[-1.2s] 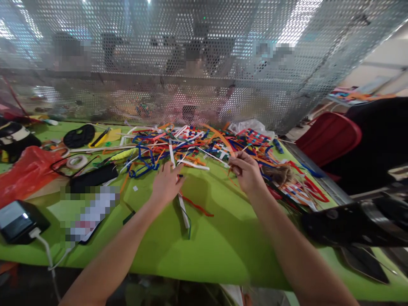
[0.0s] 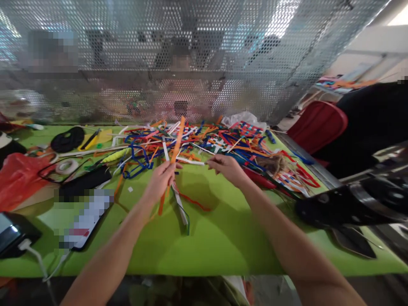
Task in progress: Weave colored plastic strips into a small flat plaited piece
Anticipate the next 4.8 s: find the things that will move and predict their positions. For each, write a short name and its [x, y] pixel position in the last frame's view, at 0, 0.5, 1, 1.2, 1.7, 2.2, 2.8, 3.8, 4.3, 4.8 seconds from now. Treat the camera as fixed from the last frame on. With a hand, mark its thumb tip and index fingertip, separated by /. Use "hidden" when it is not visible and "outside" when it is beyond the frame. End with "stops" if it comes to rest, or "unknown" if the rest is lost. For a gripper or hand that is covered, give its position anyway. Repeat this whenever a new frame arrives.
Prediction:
long orange plastic strip: [173, 162] [215, 177] [190, 176] [188, 189] [171, 206] [166, 175] [166, 189] [163, 191] [151, 192] [141, 193]
red plastic strip: [259, 196] [259, 196] [259, 196] [238, 180] [209, 192] [184, 172] [183, 176] hidden hidden [157, 189]
long white plastic strip: [175, 185] [175, 185] [175, 185] [175, 185] [175, 185] [175, 185] [175, 185] hidden hidden [166, 155]
left hand: [177, 162]/[181, 169] [198, 184]/[199, 194] [182, 175]/[182, 188] [186, 181]/[180, 191] [192, 177]/[192, 186] [195, 181]/[193, 189] [194, 179]/[193, 183] unknown
right hand: [205, 161]/[206, 165] [202, 161]/[205, 169] [240, 170]/[241, 173] [244, 183]/[241, 181] [213, 167]/[217, 167] [188, 159]/[193, 164] [204, 146]/[200, 155] [179, 177]/[178, 174] [168, 196]/[159, 182] [190, 158]/[187, 157]

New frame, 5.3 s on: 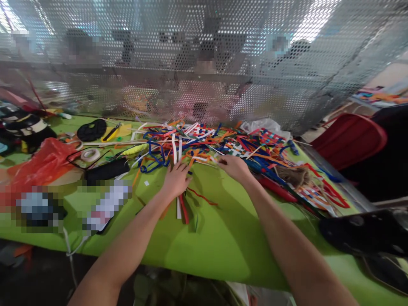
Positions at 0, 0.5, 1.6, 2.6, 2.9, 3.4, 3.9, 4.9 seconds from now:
long orange plastic strip: [190, 166] [207, 162] stops
red plastic strip: [182, 200] [183, 201] [188, 206] stops
bent white plastic strip: hidden [252, 132] [201, 172] [208, 166] [207, 165] [193, 181] [193, 187] [234, 150]
long white plastic strip: [177, 162] [179, 163] [188, 164] stops
left hand: [190, 177]/[194, 167] [188, 176]/[193, 169] [207, 174]/[204, 166] [208, 173]/[206, 176] [206, 171]/[203, 174] [202, 170]/[203, 168] [204, 171]/[198, 166] [200, 174]/[198, 174]
right hand: [219, 164]/[217, 166] [254, 136]/[254, 138] [203, 163]/[205, 163] [203, 167]/[205, 171] [206, 161]/[211, 162] [203, 167]/[199, 165] [203, 168]/[200, 175] [216, 154]/[217, 160]

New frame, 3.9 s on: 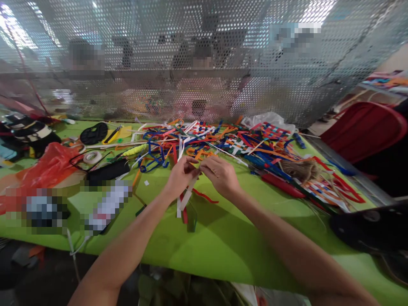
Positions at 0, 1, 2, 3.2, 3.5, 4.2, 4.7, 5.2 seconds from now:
bent white plastic strip: [192, 184] [232, 145] [205, 158] [244, 142] [227, 187] [228, 178] [232, 140] [209, 164]
left hand: [202, 169]/[196, 164] [199, 171]/[197, 172] [207, 172]/[200, 178] [200, 173]/[200, 174] [198, 173]/[200, 178] [196, 174]/[201, 179] [199, 173]/[199, 179] [198, 164]/[200, 167]
right hand: [200, 165]/[199, 172] [213, 150]/[215, 157] [199, 165]/[204, 171] [202, 159]/[204, 167] [196, 166]/[203, 179] [197, 167]/[204, 177] [205, 157]/[207, 167] [204, 158]/[204, 170]

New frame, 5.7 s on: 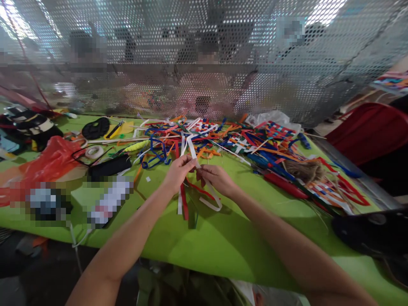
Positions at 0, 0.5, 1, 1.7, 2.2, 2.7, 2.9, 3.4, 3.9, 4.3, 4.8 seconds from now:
long orange plastic strip: [201, 155] [201, 155] [201, 155] [201, 155] [201, 155] [201, 155] [201, 155] [201, 155] [201, 155] [201, 155] [178, 183]
bent white plastic strip: [201, 174] [207, 166] [203, 177] [206, 191] [206, 187] [204, 189] [204, 187] [226, 154] [208, 150] [211, 148] [191, 179]
left hand: [198, 159]/[194, 165] [200, 159]/[196, 163] [197, 163]/[196, 165] [195, 168]/[196, 172] [197, 167]/[198, 171] [195, 169]/[198, 173] [198, 169]/[200, 171] [213, 185]/[213, 183] [204, 175]/[206, 175] [208, 175]/[207, 176] [187, 156]/[187, 164]
right hand: [197, 169]/[199, 180] [204, 167]/[205, 175] [198, 168]/[202, 174] [203, 167]/[202, 169] [203, 165]/[203, 168] [203, 167]/[202, 170] [204, 166]/[204, 169] [229, 142]/[233, 147] [201, 160]/[206, 166] [204, 158]/[210, 165] [194, 173]/[197, 179]

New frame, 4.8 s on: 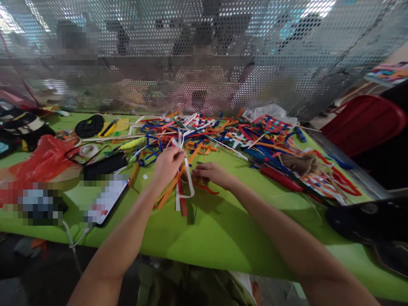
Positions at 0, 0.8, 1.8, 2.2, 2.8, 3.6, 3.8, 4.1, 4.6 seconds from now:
long orange plastic strip: [175, 179] [180, 179] [188, 161] stops
bent white plastic strip: [189, 175] [186, 189] [197, 197] stops
creased orange plastic strip: hidden [216, 146] [212, 134] [215, 133] [187, 155] [194, 155] [199, 149] [198, 156] [200, 159]
left hand: [184, 153]/[184, 160] [189, 168]/[189, 171] [198, 161]/[203, 152] [197, 159]/[202, 151] [192, 163]/[191, 163] [202, 159]/[198, 155] [208, 156]/[202, 155] [201, 154]/[193, 153] [201, 158]/[198, 156]
right hand: [192, 169]/[195, 176] [217, 148]/[220, 150] [221, 142]/[224, 143] [221, 142]/[224, 143] [223, 143]/[227, 142] [210, 172]/[210, 174] [208, 173]/[214, 170] [210, 173]/[210, 175] [206, 176]/[207, 178]

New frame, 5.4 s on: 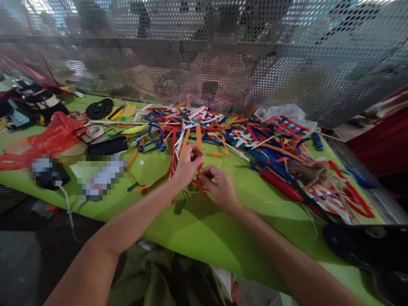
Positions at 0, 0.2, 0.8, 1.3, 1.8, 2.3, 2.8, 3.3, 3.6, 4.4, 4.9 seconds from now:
creased orange plastic strip: [200, 158] [198, 157] [204, 152] [208, 148] [198, 151] [188, 145] [192, 142] [201, 142] [206, 141] [182, 189] [184, 193]
left hand: [202, 156]/[199, 152] [201, 155]/[199, 152] [214, 158]/[206, 161] [214, 156]/[205, 165] [209, 152]/[200, 161] [207, 153]/[204, 158] [209, 160]/[209, 159] [206, 163]/[210, 163] [206, 161]/[212, 161] [210, 159]/[216, 148] [213, 168]/[221, 158]
right hand: [197, 174]/[201, 178] [200, 171]/[201, 174] [208, 163]/[210, 168] [206, 169]/[206, 172] [206, 165]/[207, 164] [211, 164]/[209, 164] [208, 162]/[210, 165] [210, 169]/[207, 175] [209, 169]/[207, 176] [210, 161]/[209, 164] [211, 161]/[214, 163]

